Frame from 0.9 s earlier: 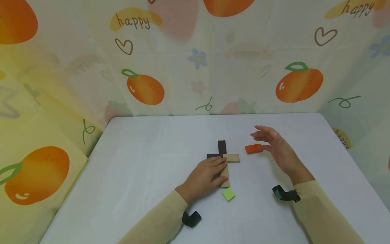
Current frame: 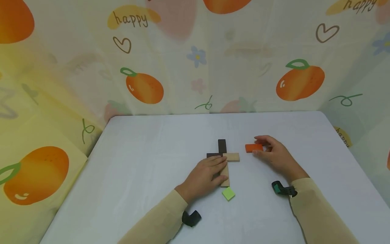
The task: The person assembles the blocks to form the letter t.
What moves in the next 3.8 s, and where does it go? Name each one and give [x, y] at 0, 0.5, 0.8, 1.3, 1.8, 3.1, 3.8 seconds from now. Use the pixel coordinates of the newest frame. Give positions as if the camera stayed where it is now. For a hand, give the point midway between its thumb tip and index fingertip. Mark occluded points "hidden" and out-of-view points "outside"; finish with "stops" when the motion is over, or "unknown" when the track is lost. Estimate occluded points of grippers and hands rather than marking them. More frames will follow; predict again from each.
orange rectangular block: [254, 148] [255, 148] [256, 148] [255, 149] [251, 155] [247, 192] [246, 198]
right hand: [250, 144] [249, 149] [249, 148] [248, 148] [244, 155] [239, 191] [237, 199]

